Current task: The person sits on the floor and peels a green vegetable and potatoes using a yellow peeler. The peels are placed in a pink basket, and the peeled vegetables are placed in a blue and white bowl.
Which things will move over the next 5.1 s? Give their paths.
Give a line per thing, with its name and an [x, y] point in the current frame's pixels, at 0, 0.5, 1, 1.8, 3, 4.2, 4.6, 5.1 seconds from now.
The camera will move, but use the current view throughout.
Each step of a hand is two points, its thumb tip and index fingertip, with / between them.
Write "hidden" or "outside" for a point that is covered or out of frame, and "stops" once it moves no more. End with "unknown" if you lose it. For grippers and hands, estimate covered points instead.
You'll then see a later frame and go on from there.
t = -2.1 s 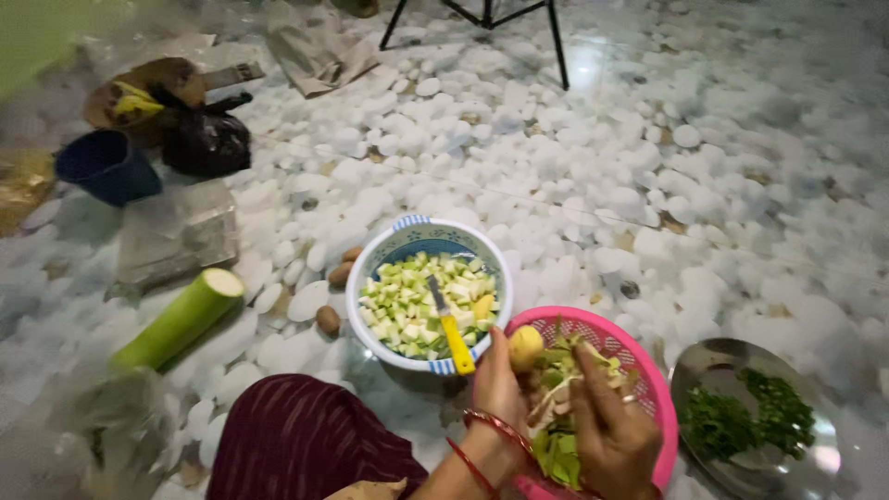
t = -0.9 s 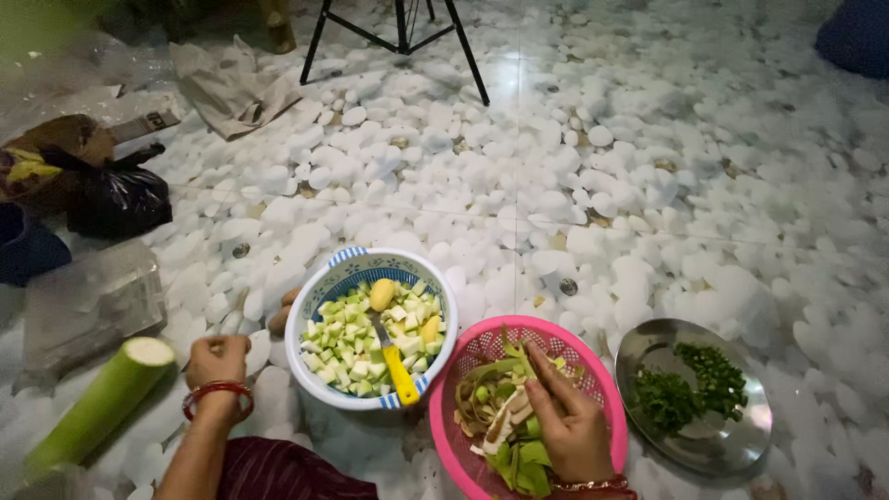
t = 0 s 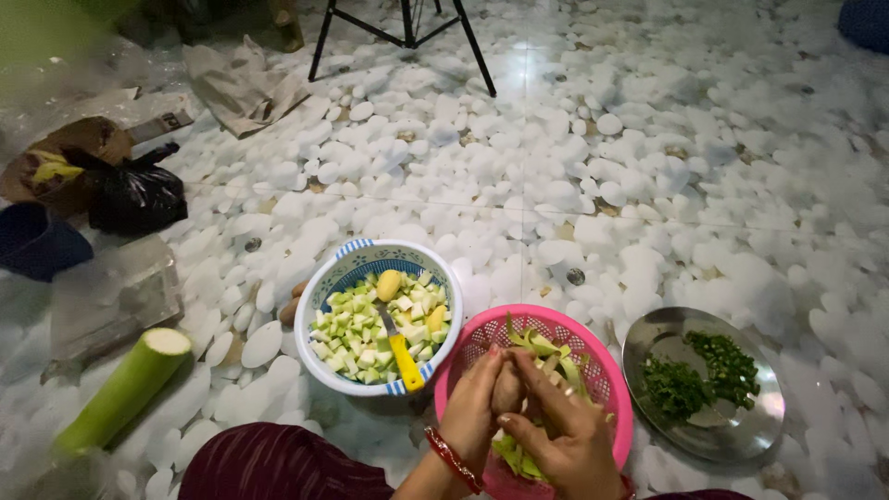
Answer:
left hand: [491, 348]/[525, 350] [498, 356]/[528, 361] [489, 353]/[520, 360] [484, 351]/[519, 371] [489, 371]/[522, 375] [498, 362]/[522, 354] [486, 354]/[504, 362] [499, 358]/[518, 363]
right hand: [507, 421]/[525, 355] [499, 424]/[527, 345] [503, 422]/[486, 383] [492, 424]/[477, 389] [505, 422]/[508, 368] [504, 421]/[517, 355] [506, 406]/[496, 373] [511, 416]/[490, 388]

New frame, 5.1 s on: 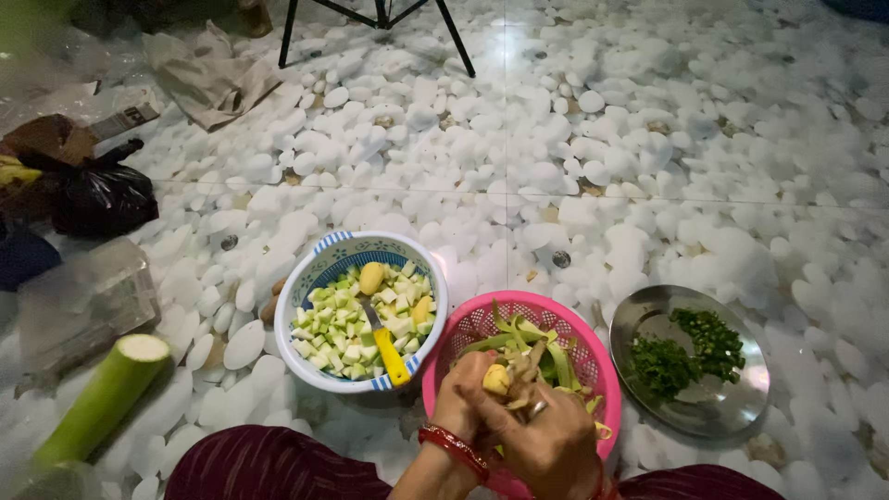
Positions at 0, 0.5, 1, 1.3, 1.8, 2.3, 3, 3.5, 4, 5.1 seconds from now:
small oval potato: [496, 381] [493, 378] [487, 378] [485, 377] [486, 380] [489, 387] [500, 393] [493, 383] [490, 393] [483, 393]
left hand: [484, 350]/[504, 354] [482, 358]/[511, 366] [456, 341]/[506, 354] [470, 337]/[499, 362] [473, 349]/[499, 348] [480, 356]/[502, 352] [499, 356]/[512, 365] [483, 353]/[504, 355] [478, 357]/[502, 362] [475, 353]/[493, 360]
right hand: [497, 411]/[472, 384] [489, 416]/[471, 375] [489, 400]/[497, 338] [493, 393]/[494, 347] [492, 400]/[493, 349] [493, 405]/[499, 352] [502, 413]/[508, 349] [500, 428]/[470, 395] [489, 417]/[498, 356] [487, 410]/[481, 363]

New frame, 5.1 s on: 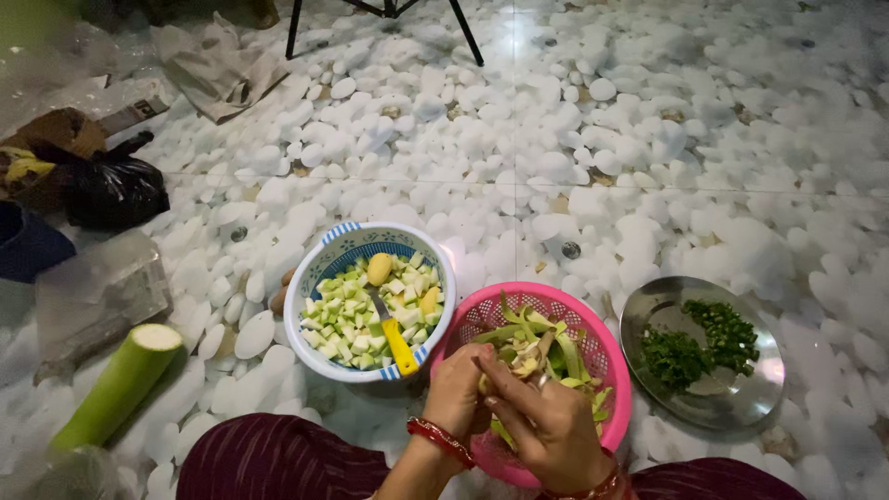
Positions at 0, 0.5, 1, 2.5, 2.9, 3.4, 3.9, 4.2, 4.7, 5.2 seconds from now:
small oval potato: [488, 385] [487, 373] [481, 393] [497, 369] [377, 320] [343, 281] stops
yellow-handled peeler: [538, 362] [533, 358] [535, 363] [530, 367] [533, 356] [534, 357] [538, 388] [538, 386] [559, 362] [515, 396]
left hand: [479, 345]/[497, 352] [475, 343]/[492, 350] [483, 349]/[490, 356] [480, 352]/[505, 367] [346, 319]/[375, 321] [506, 368]/[497, 357] [522, 399]/[528, 370] [515, 368]/[512, 362] [501, 347]/[489, 309] [472, 278]/[453, 247]
right hand: [492, 402]/[485, 355] [496, 395]/[499, 341] [485, 414]/[476, 364] [484, 411]/[463, 369] [522, 400]/[519, 324] [538, 419]/[527, 332] [552, 414]/[535, 322] [556, 407]/[545, 325] [539, 373]/[532, 371] [483, 416]/[490, 361]

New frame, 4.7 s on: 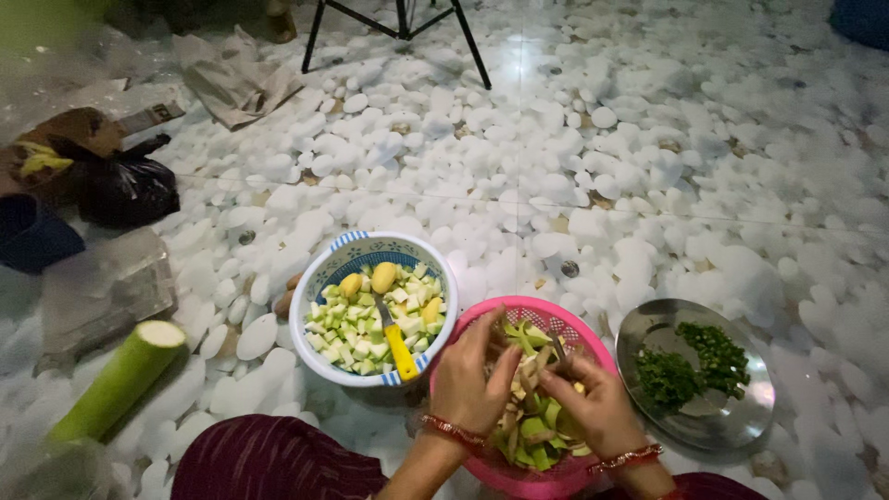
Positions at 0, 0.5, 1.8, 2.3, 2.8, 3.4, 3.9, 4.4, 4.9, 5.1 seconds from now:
oblong potato: [283, 303] [283, 303] [292, 301] [365, 321] [520, 389] [517, 379] [514, 377] [509, 385] [509, 389] [512, 376]
yellow-handled peeler: [567, 369] [523, 401] [533, 351] [548, 348] [562, 360] stops
left hand: [514, 349]/[504, 312] [494, 279]/[475, 250] [305, 305]/[288, 297] [355, 292]/[371, 305] [511, 347]/[538, 356] [499, 346]/[530, 361] [502, 345]/[540, 361] [500, 348]/[539, 352] [502, 352]/[537, 351] [504, 345]/[538, 356]
right hand: [547, 379]/[539, 377] [491, 418]/[499, 365] [530, 366]/[532, 332] [548, 363]/[548, 321] [518, 424]/[536, 346] [515, 426]/[488, 389] [507, 431]/[499, 382] [510, 412]/[525, 349] [500, 416]/[521, 348] [504, 414]/[500, 368]

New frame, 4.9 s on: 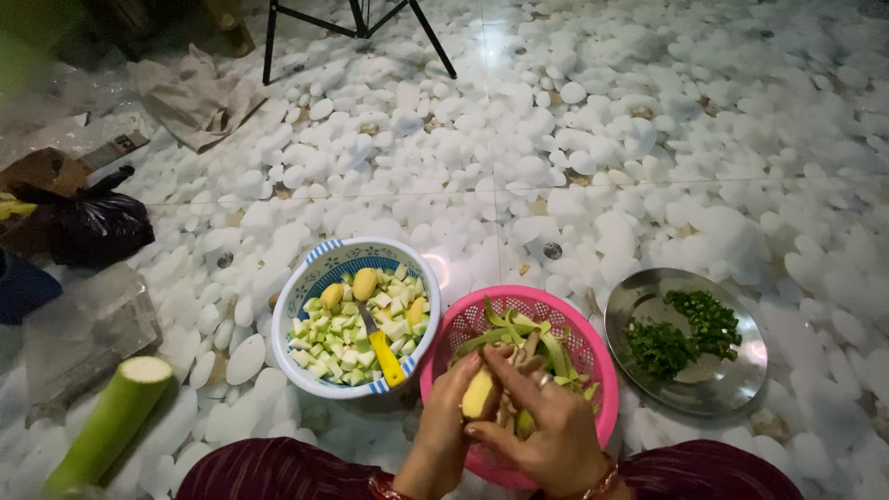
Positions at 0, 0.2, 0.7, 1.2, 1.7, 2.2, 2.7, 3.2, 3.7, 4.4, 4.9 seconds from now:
oblong potato: [481, 393] [483, 379] [479, 386] [483, 388] [488, 374] [491, 379] [483, 380] [482, 384] [474, 382] [477, 374] [490, 378]
left hand: [468, 357]/[506, 350] [470, 348]/[507, 354] [463, 355]/[501, 356] [475, 353]/[504, 352] [469, 347]/[500, 351] [468, 349]/[508, 363] [466, 351]/[494, 351] [469, 353]/[497, 345] [460, 350]/[484, 350] [456, 347]/[480, 345] [473, 357]/[491, 350]
right hand: [474, 423]/[488, 350] [475, 422]/[463, 376] [481, 422]/[477, 372] [477, 424]/[493, 347] [487, 412]/[472, 379] [480, 423]/[459, 388] [479, 411]/[477, 361] [473, 413]/[492, 338] [480, 408]/[480, 355] [483, 393]/[479, 347] [509, 366]/[511, 322]

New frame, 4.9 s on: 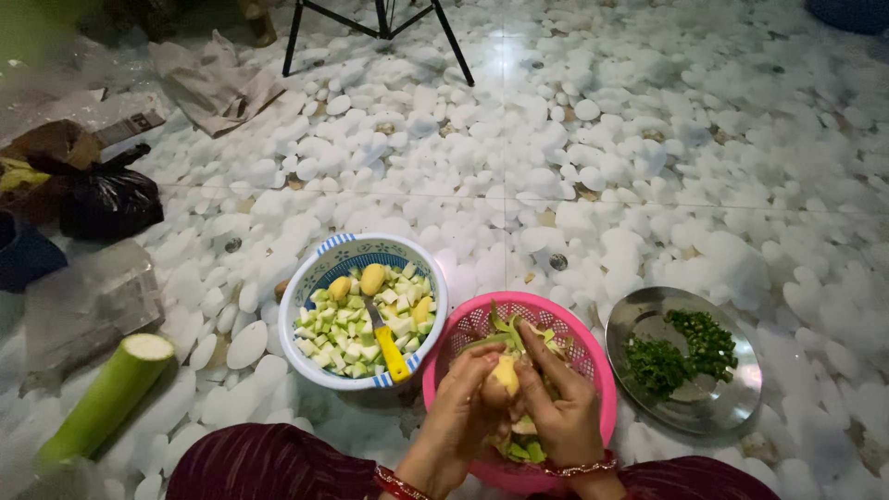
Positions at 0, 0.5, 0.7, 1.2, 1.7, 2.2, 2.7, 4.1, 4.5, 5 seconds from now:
oblong potato: [500, 382] [483, 380] [484, 386] [486, 380] [483, 372] [487, 381] [488, 373] [488, 381] [482, 373] [493, 387]
yellow-handled peeler: [536, 349] [517, 367] [519, 368] [521, 370] [526, 366] [523, 372] [522, 371] [524, 368] [523, 366] [540, 357]
left hand: [485, 360]/[502, 355] [467, 352]/[493, 351] [473, 357]/[495, 353] [473, 355]/[496, 364] [473, 345]/[498, 369] [474, 347]/[491, 357] [472, 346]/[491, 360] [475, 346]/[496, 355] [471, 344]/[496, 355] [487, 354]/[503, 371]
right hand: [519, 371]/[523, 329] [493, 405]/[494, 352] [488, 417]/[492, 355] [476, 420]/[462, 387] [493, 396]/[493, 354] [488, 411]/[465, 378] [496, 407]/[476, 373] [488, 406]/[490, 352] [505, 410]/[492, 354] [527, 373]/[533, 323]

